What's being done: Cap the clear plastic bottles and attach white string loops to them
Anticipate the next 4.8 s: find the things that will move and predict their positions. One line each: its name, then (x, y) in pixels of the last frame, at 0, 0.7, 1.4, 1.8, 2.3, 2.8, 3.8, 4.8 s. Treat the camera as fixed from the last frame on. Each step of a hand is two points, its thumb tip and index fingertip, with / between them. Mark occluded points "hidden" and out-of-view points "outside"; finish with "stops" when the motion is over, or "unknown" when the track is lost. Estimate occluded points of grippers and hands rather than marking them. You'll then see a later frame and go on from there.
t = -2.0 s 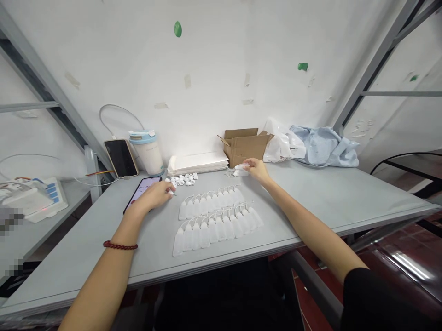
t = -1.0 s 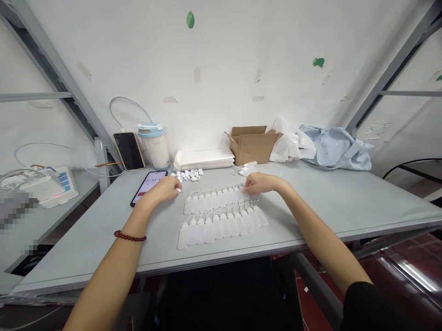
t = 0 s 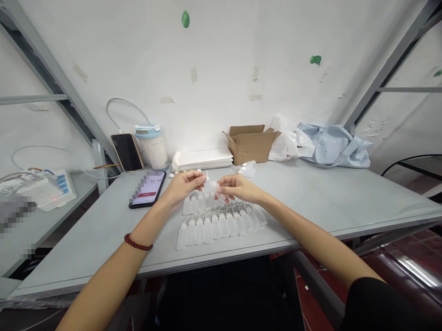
small white bottle cap: (205, 178) (207, 180) (209, 181) (210, 183) (211, 185) (211, 183) (212, 185) (212, 187)
left hand: (209, 177)/(207, 179) (208, 180)/(208, 178) (210, 182)/(211, 182) (214, 183)/(209, 189) (214, 184)/(212, 188) (214, 184)/(212, 183) (216, 187)/(209, 200) (217, 188)/(212, 196)
right hand: (217, 189)/(217, 192) (217, 189)/(214, 194) (217, 184)/(215, 190) (216, 186)/(216, 186) (220, 185)/(217, 186) (218, 180)/(222, 190) stops

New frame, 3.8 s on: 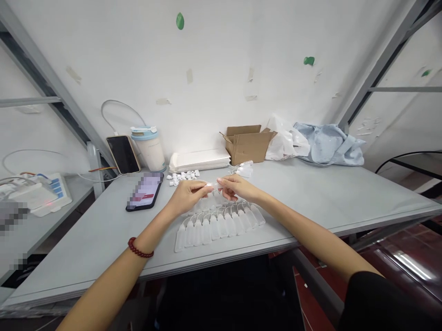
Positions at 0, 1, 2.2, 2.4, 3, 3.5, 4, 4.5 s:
clear plastic bottle with string loop: (215, 187) (215, 187) (216, 185) (216, 185) (243, 162) (247, 165) stops
small white bottle cap: (210, 186) (210, 188) (211, 185) (211, 187) (237, 162) hidden hidden hidden
left hand: (213, 187)/(207, 200) (215, 189)/(210, 197) (214, 185)/(209, 197) (215, 189)/(210, 199) (174, 180)/(177, 180) (182, 186)/(184, 184) stops
right hand: (216, 179)/(221, 191) (217, 180)/(219, 187) (216, 180)/(220, 190) (216, 180)/(227, 189) (242, 162)/(241, 161) (242, 163)/(242, 163) (235, 190)/(244, 193) (236, 192)/(246, 194)

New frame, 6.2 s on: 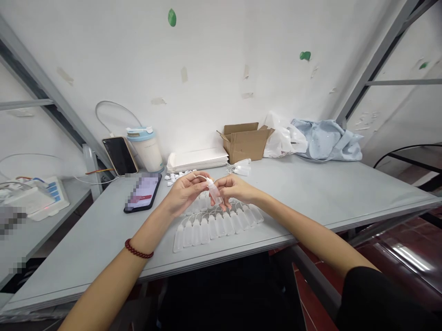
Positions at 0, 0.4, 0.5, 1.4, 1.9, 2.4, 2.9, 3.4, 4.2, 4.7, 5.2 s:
left hand: (209, 183)/(210, 177) (210, 184)/(211, 182) (211, 185)/(211, 180) (209, 187)/(210, 177) (211, 184)/(208, 182) (210, 185)/(203, 181) (211, 184)/(208, 193) (210, 183)/(207, 194) (213, 185)/(212, 188) stops
right hand: (218, 196)/(211, 199) (219, 197)/(212, 201) (220, 198)/(214, 202) (220, 199)/(214, 204) (214, 195)/(213, 200) (212, 187)/(217, 195) (213, 186)/(218, 194) (213, 183)/(220, 192) (213, 183)/(223, 191) (212, 180)/(217, 186) (214, 177)/(220, 185)

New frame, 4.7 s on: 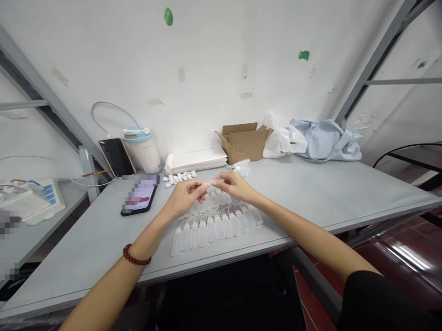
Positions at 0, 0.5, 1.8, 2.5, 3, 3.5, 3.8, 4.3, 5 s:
clear plastic bottle with string loop: (213, 186) (214, 183) (213, 186) (215, 179) (243, 157) (240, 164) stops
clear plastic bottle with string loop: hidden hidden hidden (227, 196) (227, 196) (227, 196) (227, 196) (226, 190) (215, 186)
small white bottle cap: (208, 186) (209, 184) (208, 187) (211, 180) (237, 156) hidden hidden hidden hidden
small white bottle cap: hidden hidden hidden hidden (171, 183) (175, 186) (178, 187) (190, 184) (206, 184)
left hand: (212, 186)/(208, 194) (212, 185)/(210, 192) (210, 189)/(204, 199) (199, 181)/(199, 190) (172, 191)/(176, 185) (172, 192)/(177, 192) (176, 190)/(179, 192) (195, 185)/(194, 183) (209, 186)/(206, 182)
right hand: (211, 182)/(215, 187) (213, 179)/(219, 186) (215, 179)/(217, 186) (220, 169)/(223, 178) (245, 158)/(245, 156) (245, 159)/(241, 157) (230, 181)/(229, 181) (228, 195)/(237, 194) (216, 192)/(222, 185)

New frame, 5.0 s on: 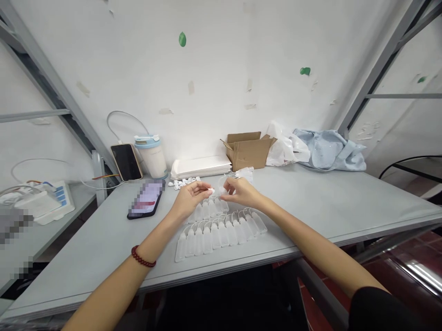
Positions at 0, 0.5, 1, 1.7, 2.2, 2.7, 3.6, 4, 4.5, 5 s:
left hand: (214, 192)/(211, 188) (214, 190)/(210, 188) (211, 189)/(208, 188) (213, 191)/(208, 190) (212, 191)/(206, 191) (214, 185)/(210, 198) (214, 188)/(210, 201) (215, 190)/(213, 198) (211, 185)/(210, 196) (210, 183)/(210, 196)
right hand: (220, 199)/(226, 192) (218, 199)/(220, 193) (217, 198)/(220, 192) (214, 199)/(218, 192) (212, 196)/(216, 197) (212, 196)/(217, 197) (214, 192)/(215, 196) (216, 189)/(217, 199) (217, 189)/(216, 193) (219, 185)/(221, 193)

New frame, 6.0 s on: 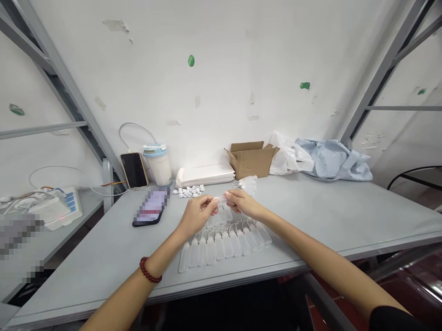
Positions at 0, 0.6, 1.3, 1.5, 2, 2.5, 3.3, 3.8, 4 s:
clear plastic bottle with string loop: (222, 200) (220, 200) (221, 198) (229, 185) (244, 181) (243, 184) stops
clear plastic bottle with string loop: hidden hidden (227, 213) (227, 213) (227, 213) (227, 213) (228, 212) (229, 206) (226, 201)
small white bottle cap: (217, 200) (216, 199) (215, 198) (223, 184) hidden hidden hidden hidden hidden
small white bottle cap: hidden hidden hidden hidden hidden hidden (187, 193) (196, 194) (199, 195)
left hand: (219, 199)/(218, 208) (218, 195)/(214, 212) (208, 193)/(211, 201) (187, 189)/(190, 185) (172, 198)/(178, 191) unknown
right hand: (223, 192)/(233, 201) (223, 194)/(220, 200) (224, 188)/(234, 202) (230, 185)/(235, 195) (245, 181)/(242, 179) (246, 184)/(242, 179) (230, 210)/(235, 211) stops

